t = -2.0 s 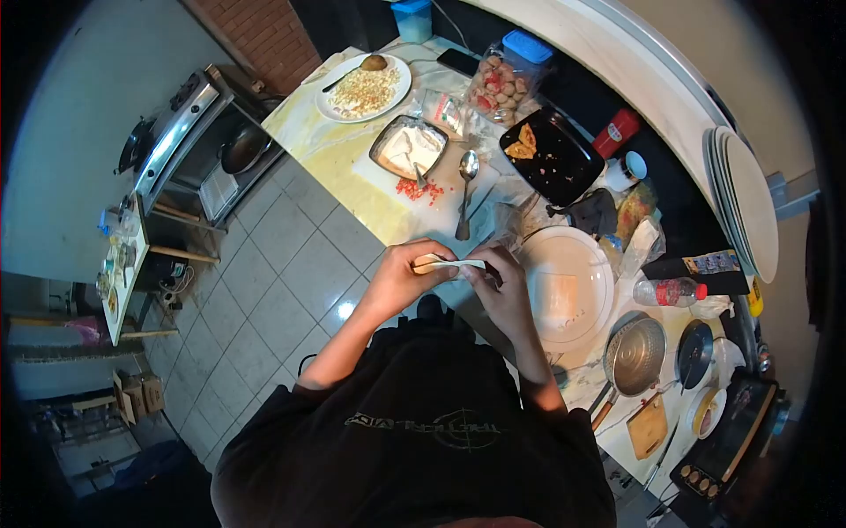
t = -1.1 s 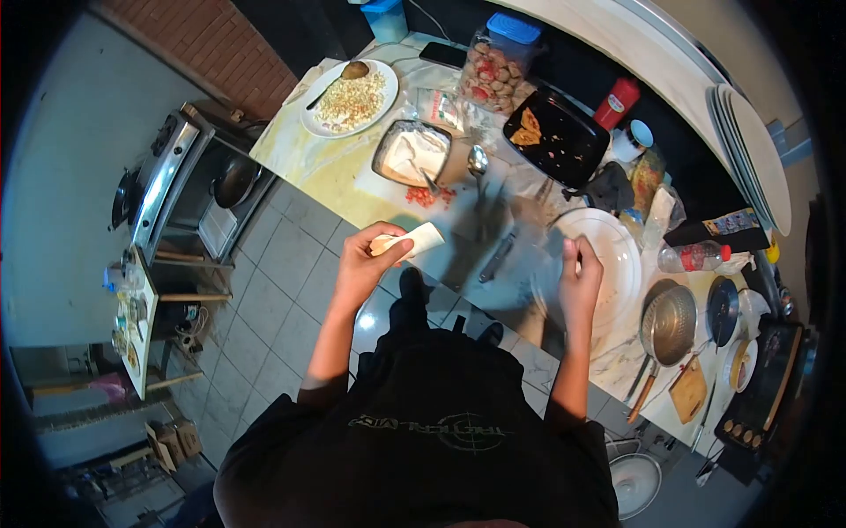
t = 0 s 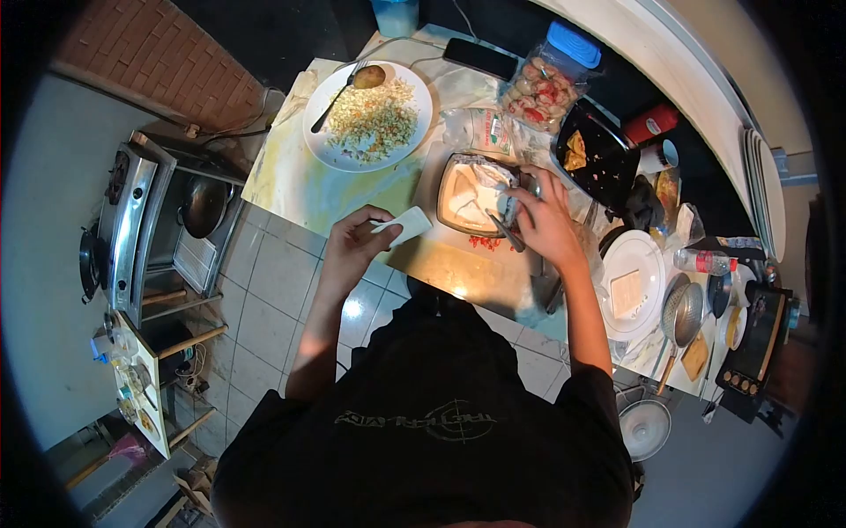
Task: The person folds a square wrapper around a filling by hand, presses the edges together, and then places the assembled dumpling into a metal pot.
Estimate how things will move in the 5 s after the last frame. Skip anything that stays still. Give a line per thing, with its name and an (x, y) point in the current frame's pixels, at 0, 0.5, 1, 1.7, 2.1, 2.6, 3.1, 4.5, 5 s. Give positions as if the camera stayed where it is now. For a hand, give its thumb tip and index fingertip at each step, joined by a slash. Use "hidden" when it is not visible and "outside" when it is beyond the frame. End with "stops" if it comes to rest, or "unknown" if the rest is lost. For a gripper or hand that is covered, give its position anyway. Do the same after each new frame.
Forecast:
pale square dumpling wrapper: (404, 226) (444, 224) (522, 218) (545, 222) (552, 230) (559, 231) (563, 243) (563, 251) (563, 263)
left hand: (397, 229)/(393, 222) (436, 226)/(430, 215) (514, 221)/(513, 208) (530, 221)/(532, 206) (537, 230)/(540, 218) (545, 233)/(546, 220) (549, 243)/(550, 231) (554, 253)/(557, 239) (554, 260)/(555, 250)
right hand: (524, 210)/(514, 194) (555, 200)/(535, 192) (588, 236)/(576, 222) (576, 244)/(578, 230) (573, 246)/(592, 212) (583, 242)/(609, 213) (585, 244)/(607, 215) (586, 261)/(595, 253) (585, 272)/(601, 247)

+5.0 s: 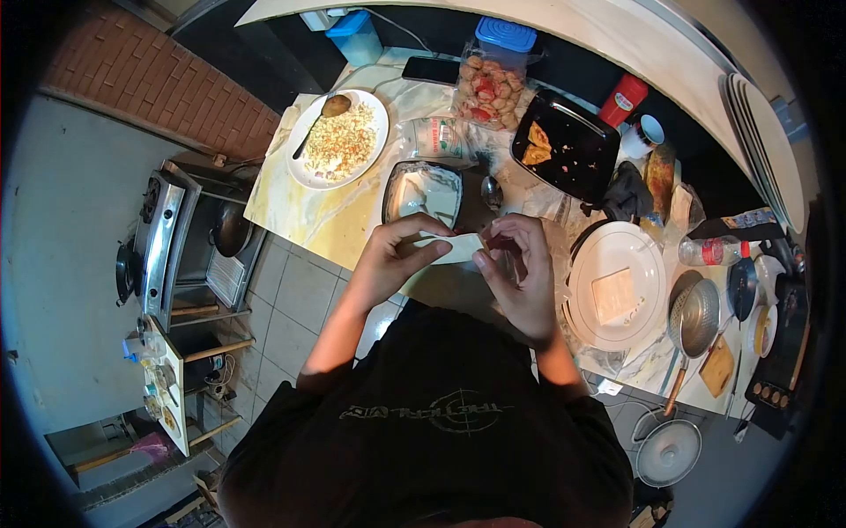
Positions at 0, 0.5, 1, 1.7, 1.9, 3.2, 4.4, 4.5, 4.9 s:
pale square dumpling wrapper: (452, 248) (458, 250) (458, 259) (459, 247) (459, 232) (379, 228) (380, 249) (386, 249) (412, 250)
left hand: (447, 247)/(450, 236) (453, 251)/(456, 241) (454, 258)/(457, 248) (455, 260)/(457, 229) (457, 267)/(451, 212) (341, 227)/(395, 221) (331, 247)/(384, 242) unknown
right hand: (479, 256)/(493, 226) (483, 254)/(495, 227) (485, 252)/(502, 221) (488, 256)/(501, 225) (488, 250)/(498, 220) (488, 215)/(478, 201) (448, 192)/(446, 195) (470, 172)/(443, 193) (450, 208)/(412, 221)

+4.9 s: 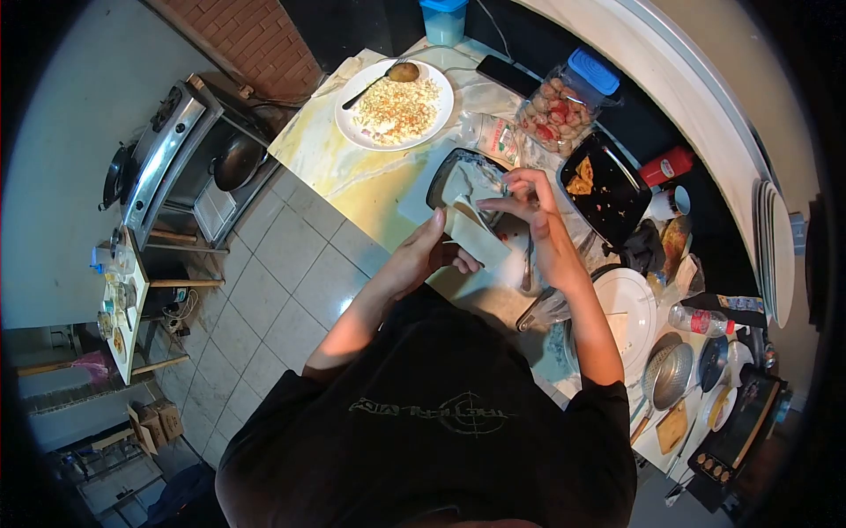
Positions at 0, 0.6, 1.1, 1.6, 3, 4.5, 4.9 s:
pale square dumpling wrapper: (475, 235) (483, 240) (478, 237) (476, 230) (466, 236) (463, 219) (463, 220)
left hand: (436, 205)/(477, 231) (446, 212)/(480, 228) (437, 212)/(476, 228) (442, 213)/(482, 224) (430, 218)/(465, 220) (423, 201)/(462, 197) (420, 203)/(465, 201)
right hand: (549, 209)/(489, 208) (508, 262)/(486, 223) (498, 274)/(498, 236) (508, 286)/(493, 238) (520, 235)/(524, 205) (512, 243)/(496, 222) (509, 275)/(501, 233)

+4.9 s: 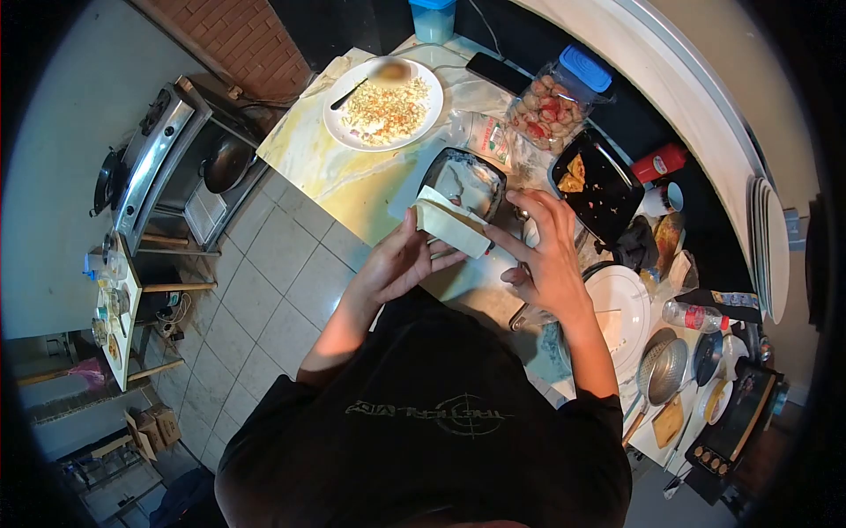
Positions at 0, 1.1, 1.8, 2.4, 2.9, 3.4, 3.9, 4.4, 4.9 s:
pale square dumpling wrapper: (453, 223) (458, 227) (466, 237) (471, 245) (476, 249) (476, 257) (478, 261) stops
left hand: (409, 206)/(455, 202) (447, 240)/(459, 219) (459, 238)/(467, 224) (467, 248)/(468, 233) (462, 246)/(465, 236) (476, 270)/(481, 246) (476, 263)/(481, 252) (470, 256)/(475, 247) (468, 259)/(472, 253)
right hand: (500, 278)/(492, 235) (487, 247)/(525, 200) (493, 248)/(520, 211) (499, 251)/(518, 218) (501, 254)/(517, 220) (498, 259)/(517, 223) (493, 261)/(514, 223) (496, 259)/(513, 226) (490, 260)/(504, 227)

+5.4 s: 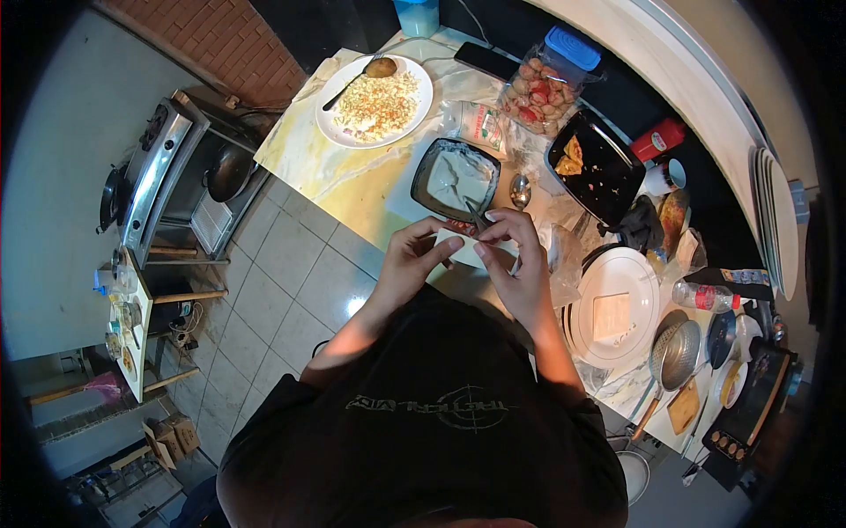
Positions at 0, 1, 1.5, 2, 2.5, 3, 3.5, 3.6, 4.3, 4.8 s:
pale square dumpling wrapper: (469, 249) (457, 241) (455, 238) (458, 235) (458, 226) (461, 237) (469, 240) (466, 242) (466, 248) (466, 259)
left hand: (459, 245)/(464, 234) (446, 237)/(453, 229) (438, 230)/(445, 222) (447, 232)/(451, 221) (438, 221)/(445, 214) (450, 232)/(452, 221) (453, 233)/(456, 220) (453, 235)/(456, 225) (460, 247)/(464, 235) (447, 260)/(450, 254)
right hand: (482, 246)/(493, 214) (490, 254)/(512, 219) (485, 262)/(508, 228) (488, 245)/(514, 209) (487, 256)/(511, 216) (494, 246)/(515, 214) (494, 243)/(514, 210) (489, 242)/(509, 209) (479, 251)/(493, 223) (482, 267)/(504, 246)

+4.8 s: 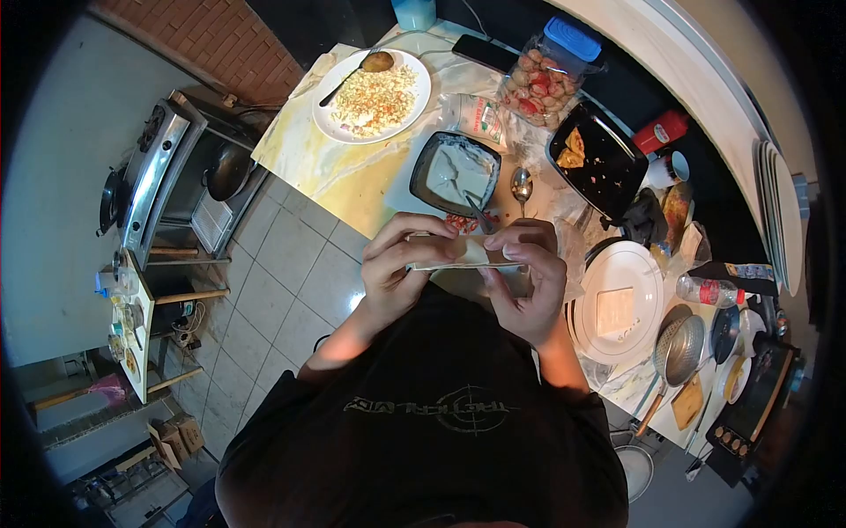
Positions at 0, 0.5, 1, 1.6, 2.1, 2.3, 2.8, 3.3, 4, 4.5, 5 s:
pale square dumpling wrapper: (465, 256) (461, 254) (463, 260) (454, 244) (481, 218) (482, 204) (471, 177) (467, 172) (483, 158) (473, 170) (433, 183)
left hand: (446, 257)/(449, 251) (470, 263)/(471, 236) (467, 270)/(470, 250) (464, 258)/(464, 238) (481, 234)/(482, 199) (481, 219)/(483, 190) (462, 186)/(470, 157) (463, 179)/(470, 166) (482, 176)/(483, 158) (468, 191)/(475, 185) (425, 158)/(436, 159)
right hand: (482, 264)/(505, 242) (485, 264)/(503, 252) (485, 270)/(501, 255) (479, 258)/(488, 233) (516, 222)/(542, 192) (507, 213)/(530, 176) (491, 183)/(523, 154) (482, 162)/(484, 143) (484, 149)/(490, 142) (479, 165)/(480, 152) (493, 184)/(492, 172)

